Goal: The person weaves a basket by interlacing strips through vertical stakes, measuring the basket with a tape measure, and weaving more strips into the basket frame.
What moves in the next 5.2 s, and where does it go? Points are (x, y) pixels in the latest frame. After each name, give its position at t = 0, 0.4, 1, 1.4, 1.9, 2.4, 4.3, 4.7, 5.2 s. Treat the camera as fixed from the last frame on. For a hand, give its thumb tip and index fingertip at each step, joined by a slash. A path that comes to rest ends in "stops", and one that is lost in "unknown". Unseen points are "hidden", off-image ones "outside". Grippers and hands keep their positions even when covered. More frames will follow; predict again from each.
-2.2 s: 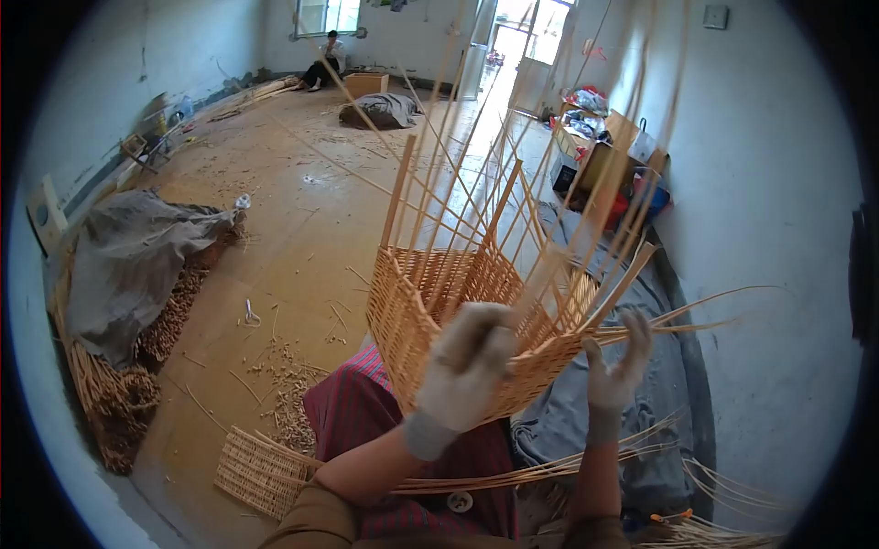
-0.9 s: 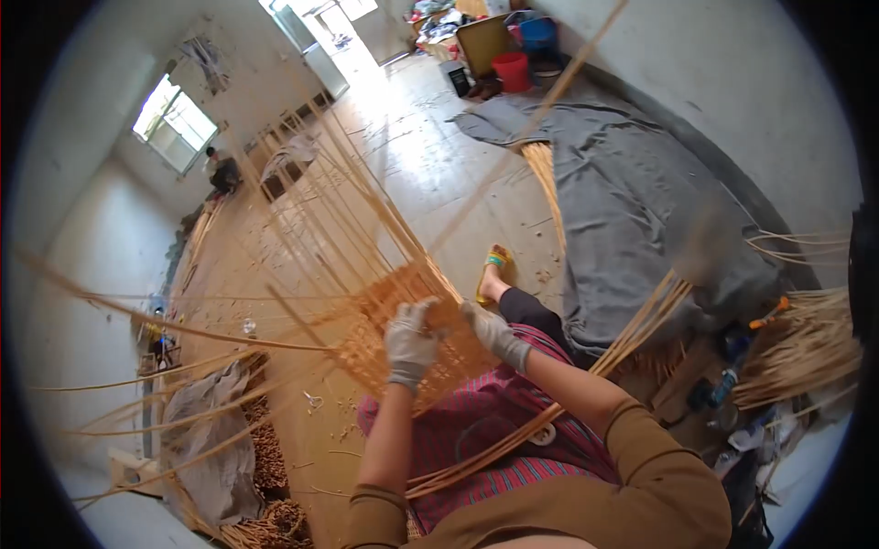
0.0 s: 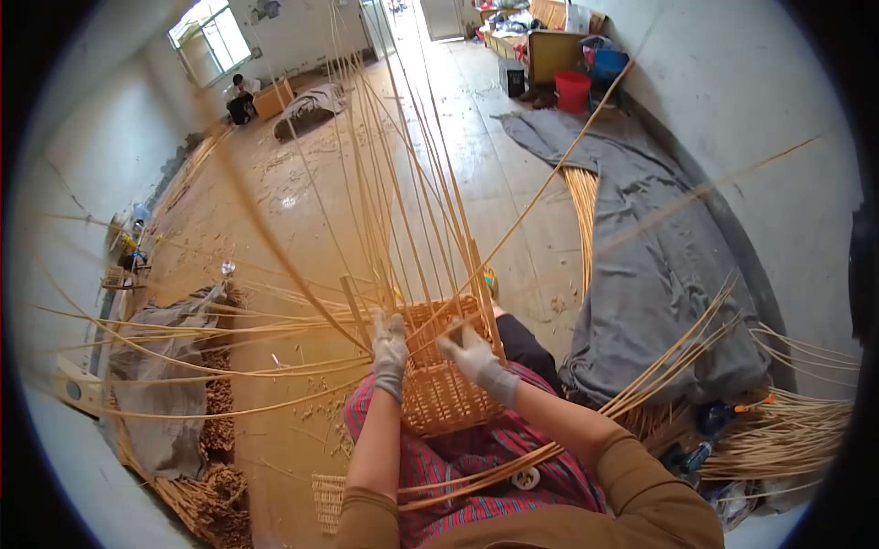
partly woven wicker basket: (439, 368) (439, 370) (447, 368) (448, 370) (448, 361) (449, 368) (458, 363) (460, 366) (462, 376)
long wicker strip: hidden hidden (572, 428) (590, 320) (608, 291) (593, 302) (439, 442) (370, 346) (476, 235)
long wicker strip: hidden hidden hidden hidden hidden (587, 402) (607, 388) stops
left hand: (395, 319)/(377, 308) (401, 328)/(381, 319) (452, 421)/(451, 399) (422, 391)/(424, 387) (490, 387)/(471, 357) (516, 448)/(515, 436) (501, 385)/(502, 390) (451, 348)/(450, 344) (484, 272)/(493, 267)
right hand: (445, 340)/(453, 325) (380, 267)/(389, 263) (506, 467)/(510, 455) (502, 453)/(494, 439) (561, 326)/(561, 311) (546, 325)/(552, 318) (497, 332)/(504, 313) (483, 364)/(495, 344) (491, 332)/(494, 329)

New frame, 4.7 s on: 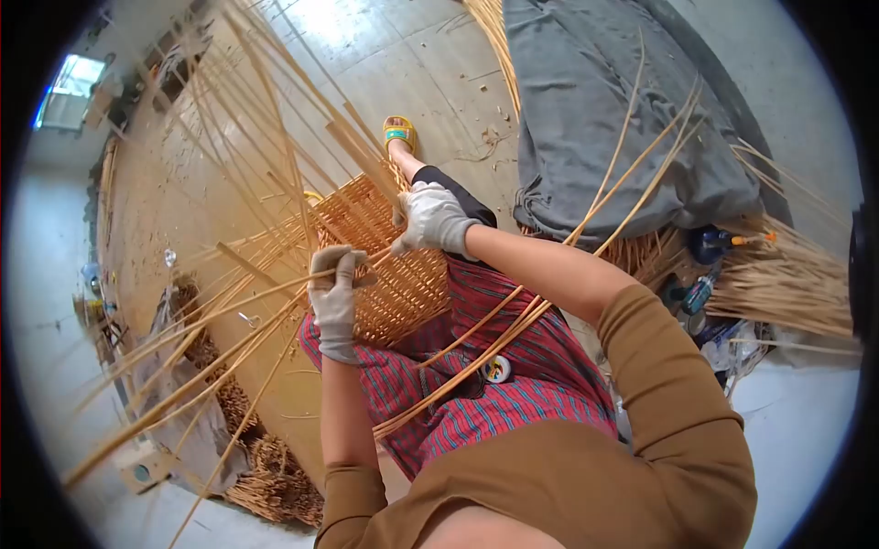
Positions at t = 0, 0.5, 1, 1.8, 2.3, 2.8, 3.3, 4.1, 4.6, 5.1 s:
partly woven wicker basket: (378, 261) (386, 270) (369, 277) (368, 264) (368, 265) (369, 259) (368, 271) (368, 271) (366, 264) (373, 261)
long wicker strip: (261, 295) (321, 107) hidden hidden hidden hidden hidden hidden hidden hidden
long wicker strip: (563, 244) (563, 244) (466, 236) (436, 199) (229, 167) (483, 146) (499, 126) stops
long wicker strip: hidden hidden hidden (557, 268) (557, 268) (557, 268) (531, 293) (479, 186) (491, 197) (288, 145)
left hand: (349, 252)/(347, 246) (346, 147)/(364, 132) (397, 342)/(406, 342) (346, 284)/(322, 267) (375, 244)/(382, 249) (382, 244)/(385, 251) (412, 381)/(410, 369) (346, 321)/(339, 307) (343, 302)/(318, 272) (360, 264)/(365, 268)
right hand: (399, 252)/(407, 220) (397, 207)/(400, 201) (423, 306)/(423, 303) (428, 202)/(429, 198) (309, 188)/(295, 177) (463, 184)/(449, 195) (473, 357)/(474, 346) (417, 230)/(420, 223) (426, 231)/(431, 225) (341, 212)/(326, 198)

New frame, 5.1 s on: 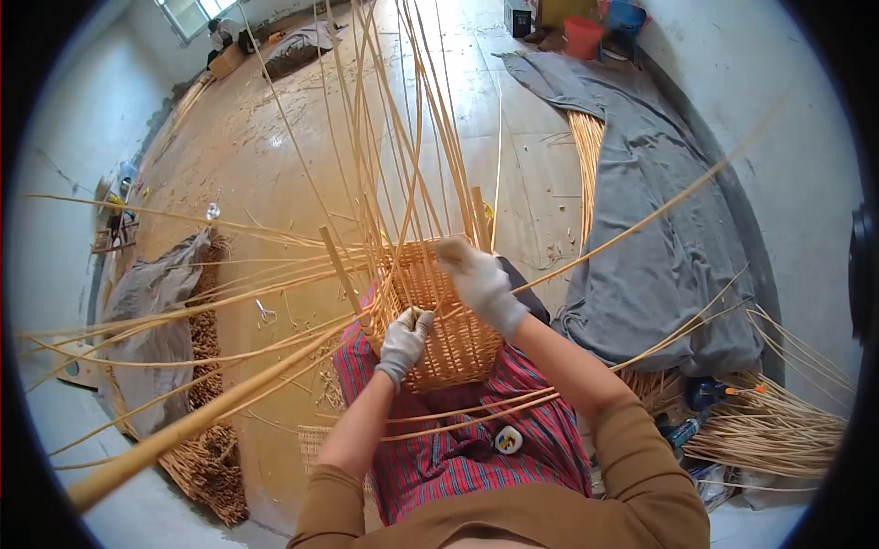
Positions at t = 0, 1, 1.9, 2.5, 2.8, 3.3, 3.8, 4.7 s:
partly woven wicker basket: (437, 316) (437, 317) (436, 299) (440, 296) (428, 301) (437, 302) (439, 306) (415, 315)
long wicker strip: (625, 233) (613, 215) (528, 145) (554, 238) (486, 244) (279, 268) (465, 189) hidden
long wicker strip: (426, 185) (622, 241) (601, 194) (569, 237) stops
long wicker strip: hidden hidden hidden hidden hidden (578, 373) (578, 373) (523, 295)
left hand: (428, 313)/(427, 318) (429, 298)/(417, 307) (465, 258)/(463, 270) (497, 291)/(473, 248) (481, 294)/(472, 258) (418, 260)/(418, 265) (480, 197)/(478, 200) (389, 367)/(391, 366)
right hand: (445, 263)/(440, 245) (511, 287)/(507, 290) (511, 161)/(513, 158) (547, 240)/(546, 233) (491, 274)/(490, 252) (466, 285)/(478, 255) (478, 250)/(489, 233) (460, 343)/(455, 334)

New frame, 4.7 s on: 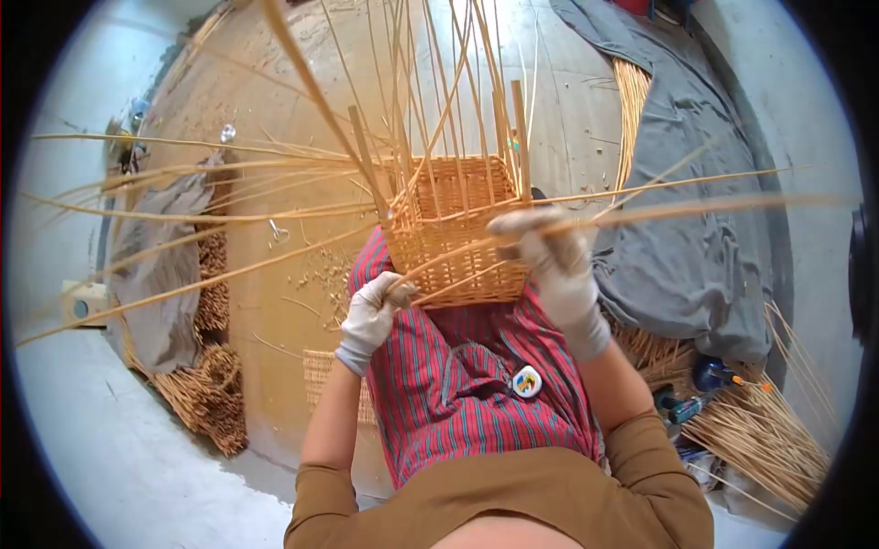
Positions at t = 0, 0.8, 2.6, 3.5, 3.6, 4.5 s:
partly woven wicker basket: (453, 231) (462, 210) (451, 221) (458, 223) (457, 224) (509, 225)
long wicker strip: (577, 224) (586, 191) (525, 84) (481, 75) (422, 41) (638, 204)
long wicker strip: (515, 258) (515, 258) (515, 258) (515, 258) (515, 258) (591, 258)
left hand: (410, 291)/(413, 290) (383, 226)/(372, 221) (432, 209)/(418, 225) (479, 194)/(480, 205) (473, 194)/(471, 208) (487, 277)/(472, 233)
right hand: (502, 268)/(498, 258) (515, 209)/(521, 208) (464, 171)/(468, 160) (491, 152)/(486, 120) (461, 128)/(451, 90) (508, 282)/(504, 284)

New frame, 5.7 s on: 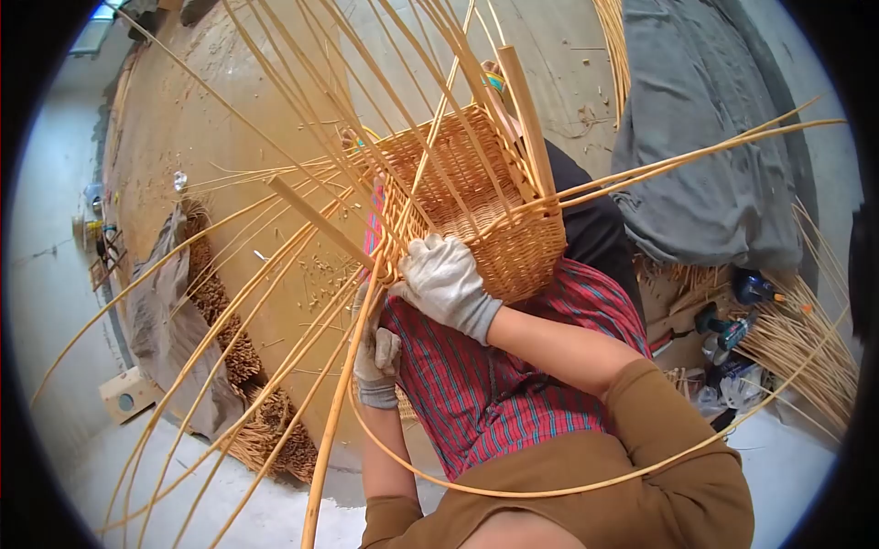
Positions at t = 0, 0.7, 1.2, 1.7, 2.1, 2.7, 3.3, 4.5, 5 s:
partly woven wicker basket: (470, 213) (462, 219) (461, 222) (442, 226) (443, 225) (448, 226) (461, 226) (474, 234) (470, 230)
long wicker strip: (536, 494) (532, 495) (530, 471) (560, 448) (540, 381) (602, 187) (304, 160) (445, 60) (319, 82)
left hand: (357, 319)/(368, 289) (354, 311)/(373, 289) (396, 282)/(396, 270) (402, 296)/(380, 250) (400, 303)/(396, 270) (426, 285)/(385, 250) (415, 269)/(387, 249) (461, 238)/(462, 245) (440, 223)/(443, 229)
right hand: (397, 288)/(413, 268) (401, 276)/(416, 267) (399, 399)/(391, 383) (407, 382)/(408, 378) (431, 341)/(454, 352) (461, 254)/(474, 238) (369, 220)/(354, 197) (503, 188)/(497, 154) (419, 160)/(389, 123)

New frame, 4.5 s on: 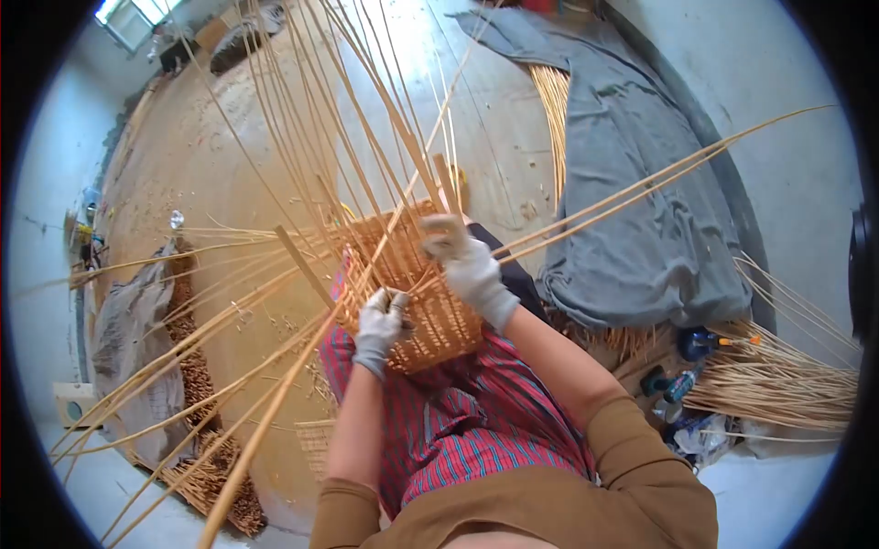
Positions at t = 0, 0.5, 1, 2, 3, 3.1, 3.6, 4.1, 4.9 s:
partly woven wicker basket: (412, 288) (412, 291) (411, 294) (407, 250) (394, 266) (402, 275) (419, 304) stops
small round tape measure: hidden hidden hidden hidden (420, 378) (431, 371) (454, 354) (375, 200) (497, 147)
long wicker strip: (405, 158) (317, 162) (536, 178) hidden hidden hidden hidden hidden hidden
left hand: (403, 292)/(404, 300) (390, 283)/(392, 291) (389, 252)/(373, 251) (394, 268)/(387, 242) (406, 320)/(399, 292) (416, 334)/(401, 307) (397, 377)/(405, 378) (295, 220)/(287, 202) (282, 221)/(287, 209)
right hand: (431, 249)/(428, 223) (376, 226)/(359, 197) (450, 265)/(452, 258) (462, 333)/(462, 335) (403, 367)/(405, 376) (415, 351)/(411, 367) (458, 358)/(445, 346) (365, 199)/(376, 196) (473, 147)/(494, 145)

